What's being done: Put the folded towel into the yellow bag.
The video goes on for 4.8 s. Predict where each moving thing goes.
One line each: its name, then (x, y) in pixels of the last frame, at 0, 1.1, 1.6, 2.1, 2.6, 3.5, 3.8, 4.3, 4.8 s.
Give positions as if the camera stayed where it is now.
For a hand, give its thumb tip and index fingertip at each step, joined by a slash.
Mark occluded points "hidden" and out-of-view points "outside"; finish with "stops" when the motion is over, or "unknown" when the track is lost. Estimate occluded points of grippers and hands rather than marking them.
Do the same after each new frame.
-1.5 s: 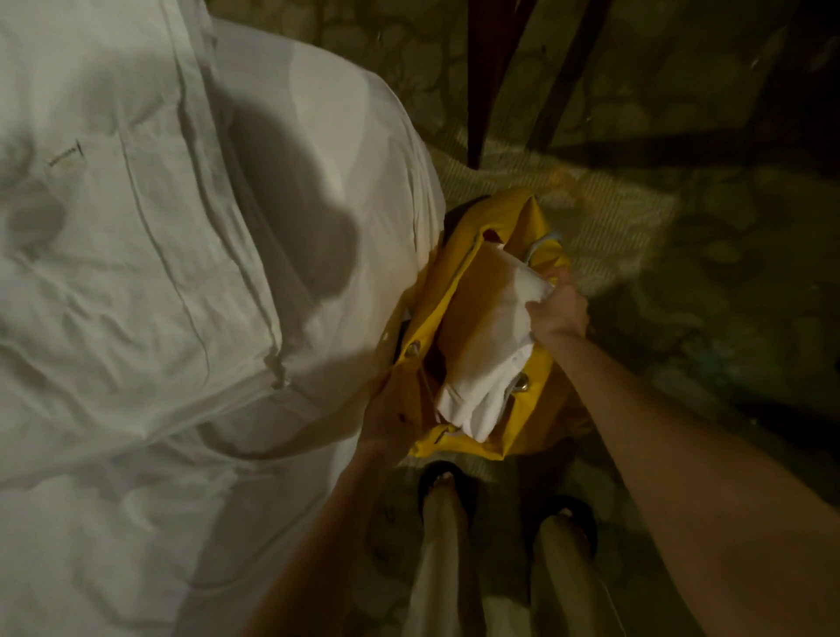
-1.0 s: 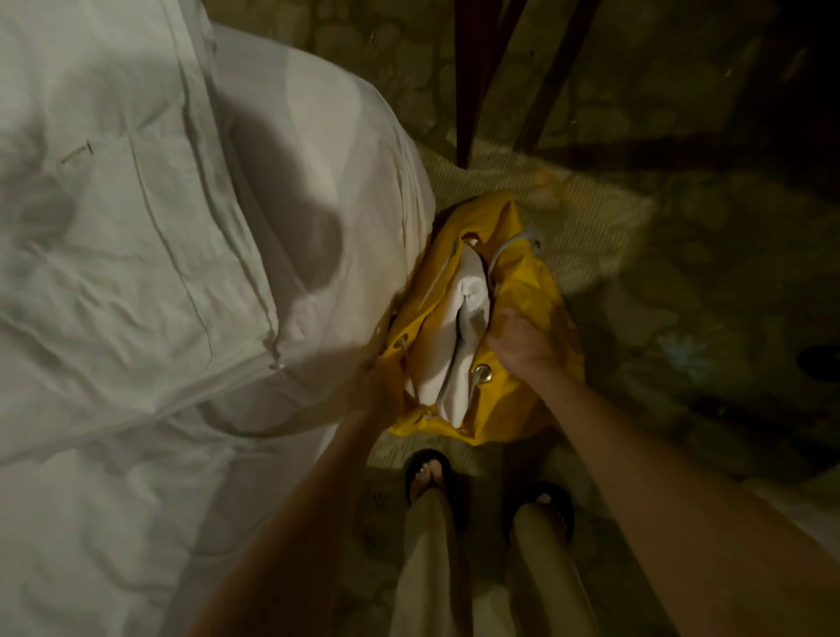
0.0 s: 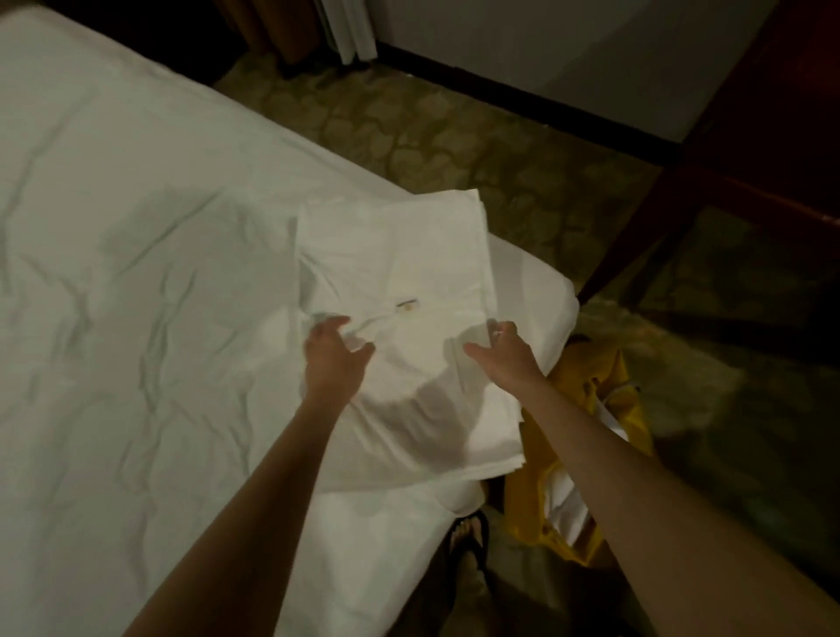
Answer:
folded white towel with small label: (407, 339) (402, 334) (405, 336) (421, 334) (400, 334) (599, 409) (691, 446) (740, 482) (734, 502)
left hand: (369, 346)/(348, 327) (341, 339)/(331, 316) (353, 332)/(347, 308) (390, 310)/(388, 323) (344, 375)/(347, 355) (537, 446)/(539, 437) (656, 495)/(627, 466) (701, 499)/(698, 507) (747, 484)/(762, 498)
right hand: (462, 343)/(492, 326) (453, 326)/(495, 301) (451, 327)/(495, 307) (466, 320)/(500, 317) (457, 353)/(501, 342) (673, 373)/(673, 369) (769, 422)/(791, 408) (803, 470)/(796, 464) (757, 517)/(767, 486)

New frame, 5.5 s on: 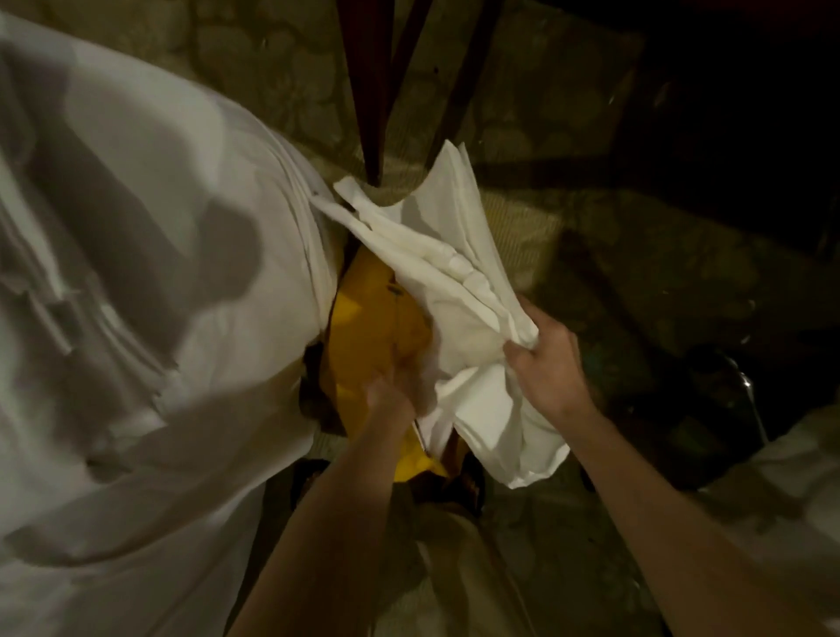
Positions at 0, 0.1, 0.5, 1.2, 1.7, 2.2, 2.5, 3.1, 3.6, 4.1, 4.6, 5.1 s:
yellow drawstring bag: (387, 352) (382, 362) (395, 350) (379, 343) (370, 361) (370, 361) (370, 361) (370, 361) (370, 361) (370, 361) (370, 361) (419, 339)
folded white towel with small label: (472, 322) (462, 329) (479, 378) (431, 345) (441, 348) (482, 383) stops
large folded white towel: (59, 309) (59, 309) (59, 309) (59, 309) (59, 309) (59, 309) (59, 309) outside (19, 292) (432, 259) (532, 326) (574, 351)
left hand: (425, 396)/(406, 360) (392, 385)/(371, 352) (340, 373)/(306, 338) (335, 367)/(322, 338) (353, 389)/(336, 361) (17, 327)/(43, 302) outside outside outside (404, 316)/(411, 271) (570, 370)/(544, 304) (466, 355)/(462, 338)
right hand: (507, 342)/(502, 293) (496, 350)/(493, 300) (514, 415)/(485, 360) (384, 354)/(380, 320) (403, 370)/(417, 339) (15, 210)/(58, 158) outside outside/(59, 201) outside/(40, 108) (256, 272)/(477, 204) (521, 292)/(572, 284) (569, 323)/(609, 321)

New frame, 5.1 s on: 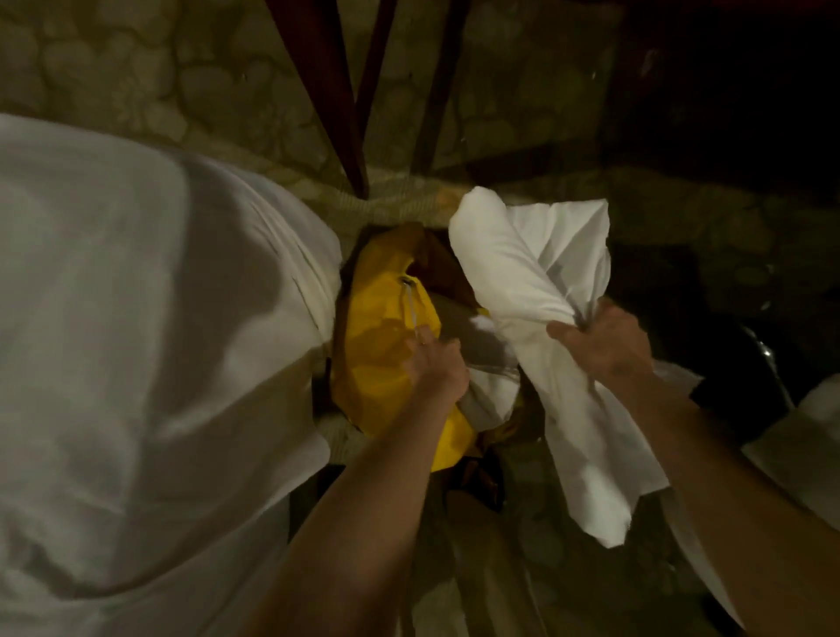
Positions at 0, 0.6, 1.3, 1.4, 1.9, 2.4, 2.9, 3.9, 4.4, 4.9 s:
yellow drawstring bag: (409, 349) (403, 347) (402, 348) (399, 347) (404, 349) (399, 355) (398, 366) (410, 387) stops
large folded white towel: (564, 344) (530, 361) (472, 360) (461, 358) (446, 363) (444, 348) (444, 361) (436, 372) (400, 362) (363, 352)
left hand: (455, 361)/(452, 344) (377, 369)/(363, 308) (346, 395)/(339, 329) (350, 396)/(340, 329) (355, 338)/(363, 297) (347, 330)/(363, 295) (314, 327)/(317, 289) (453, 418)/(464, 335) unknown
right hand: (547, 322)/(591, 313) (504, 358)/(547, 329) (410, 374)/(426, 332) (394, 369)/(404, 340) (360, 375)/(370, 342) (336, 362)/(350, 327) (365, 377)/(370, 328) unknown

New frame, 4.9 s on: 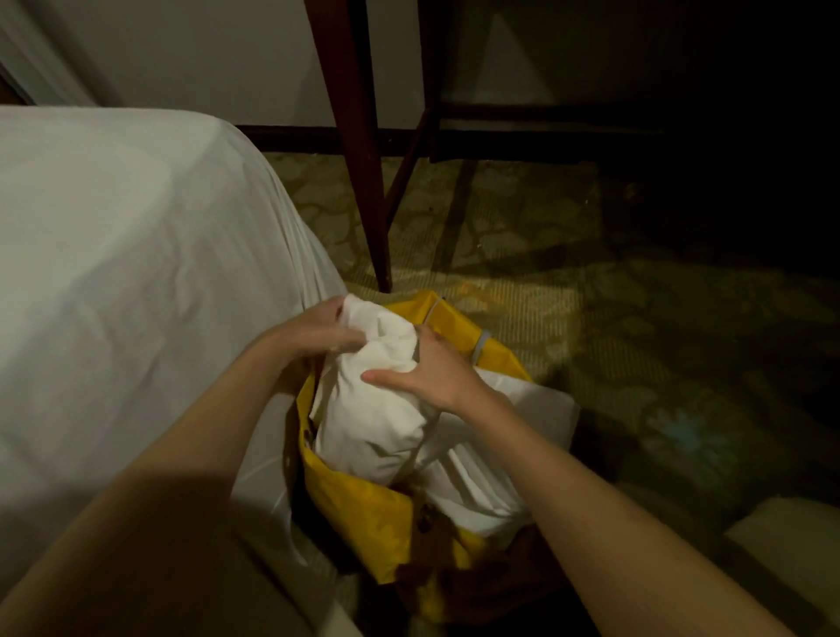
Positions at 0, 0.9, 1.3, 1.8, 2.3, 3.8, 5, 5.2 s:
folded white towel with small label: (496, 453) (496, 444) (500, 448) (483, 452) (436, 463) (494, 522) stops
large folded white towel: (374, 391) (398, 413) (410, 410) (397, 416) (351, 434) (375, 437) (406, 436) (413, 441)
left hand: (376, 337)/(370, 307) (463, 346)/(444, 363) (482, 346)/(448, 365) (474, 346)/(475, 315) (437, 364)/(414, 378) (455, 374)/(440, 393) (475, 354)/(483, 300) (465, 351)/(477, 310)
right hand: (361, 373)/(411, 327) (501, 398)/(533, 388) (528, 411)/(559, 403) (458, 375)/(467, 379) (435, 382)/(427, 380) (499, 407)/(508, 405) (480, 343)/(510, 360) (503, 338)/(512, 335)

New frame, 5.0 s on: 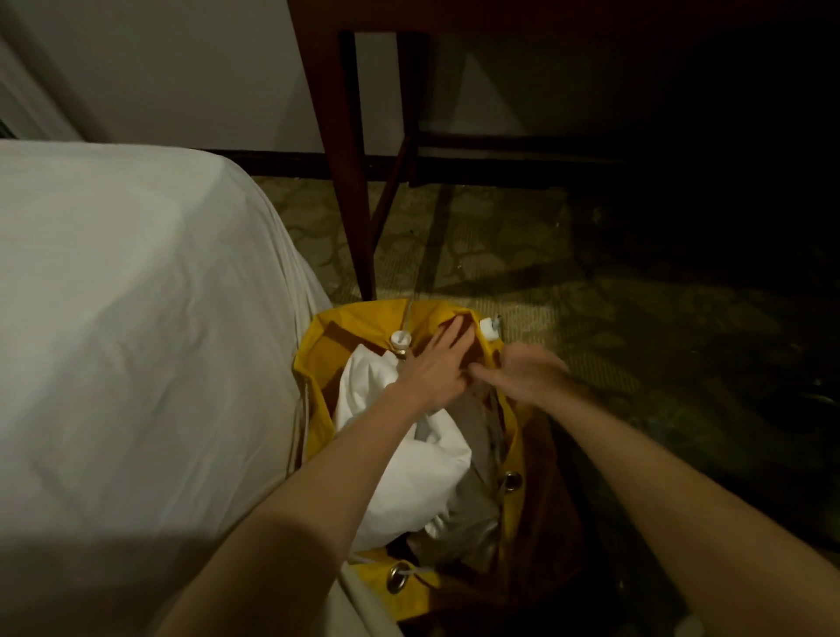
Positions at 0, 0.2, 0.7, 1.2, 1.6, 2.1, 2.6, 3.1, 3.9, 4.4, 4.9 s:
yellow drawstring bag: (427, 460) (431, 466) (436, 469) (436, 473) (442, 461) (448, 469) (443, 466) (440, 464) (458, 457) (461, 455) (455, 450)
large folded white towel: (400, 453) (409, 457) (440, 469) (438, 467) (438, 474) (448, 442) (438, 445) (442, 454) (457, 430) stops
left hand: (464, 371)/(470, 321) (455, 369)/(464, 331) (454, 416)/(452, 374) (456, 358)/(431, 331) (484, 444)/(467, 371) (473, 410)/(472, 384) (478, 413)/(473, 378) (451, 479)/(485, 410) (450, 417)/(491, 387) (438, 326)/(422, 307) (442, 344)/(416, 330)
right hand: (469, 362)/(497, 376) (490, 356)/(497, 353) (528, 360)/(534, 361) (521, 372)/(535, 386) (526, 368)/(534, 360) (564, 375)/(565, 358) (512, 494)/(511, 482) (530, 498)/(507, 473) (576, 455)/(569, 461) (526, 388)/(520, 386) (536, 332)/(549, 314)

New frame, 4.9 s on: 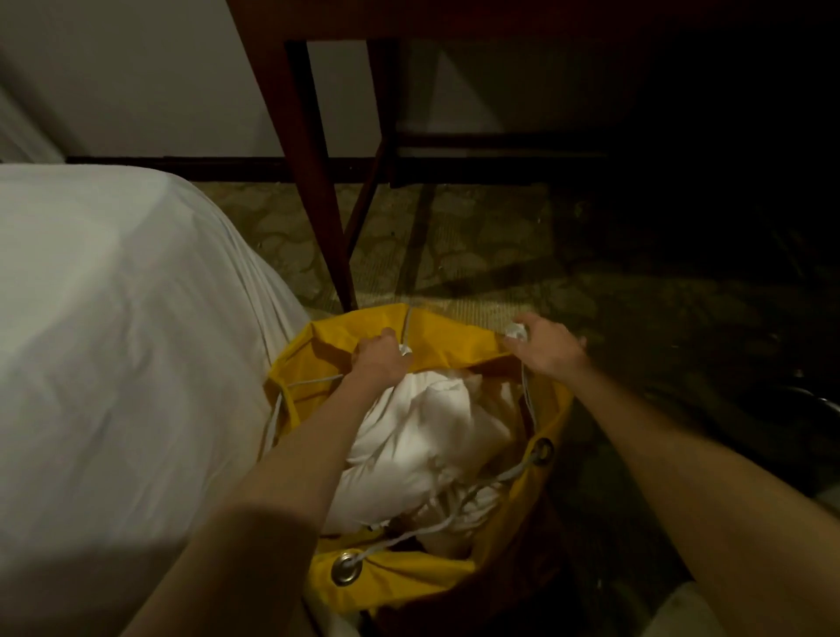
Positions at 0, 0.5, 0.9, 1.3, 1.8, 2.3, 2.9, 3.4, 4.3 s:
left hand: (411, 351)/(386, 338) (409, 355)/(406, 364) (445, 277)/(445, 283) (440, 234)/(447, 237) (432, 250)/(434, 256) (442, 271)/(443, 274) (449, 211)/(449, 206) (455, 116)/(454, 111) (465, 325)/(465, 353)
right hand: (502, 337)/(517, 318) (479, 357)/(477, 356) (449, 288)/(452, 284) (441, 236)/(440, 218) (429, 256)/(434, 245) (429, 239)/(441, 235) (420, 237)/(405, 242) (429, 297)/(432, 289) (464, 180)/(445, 200)

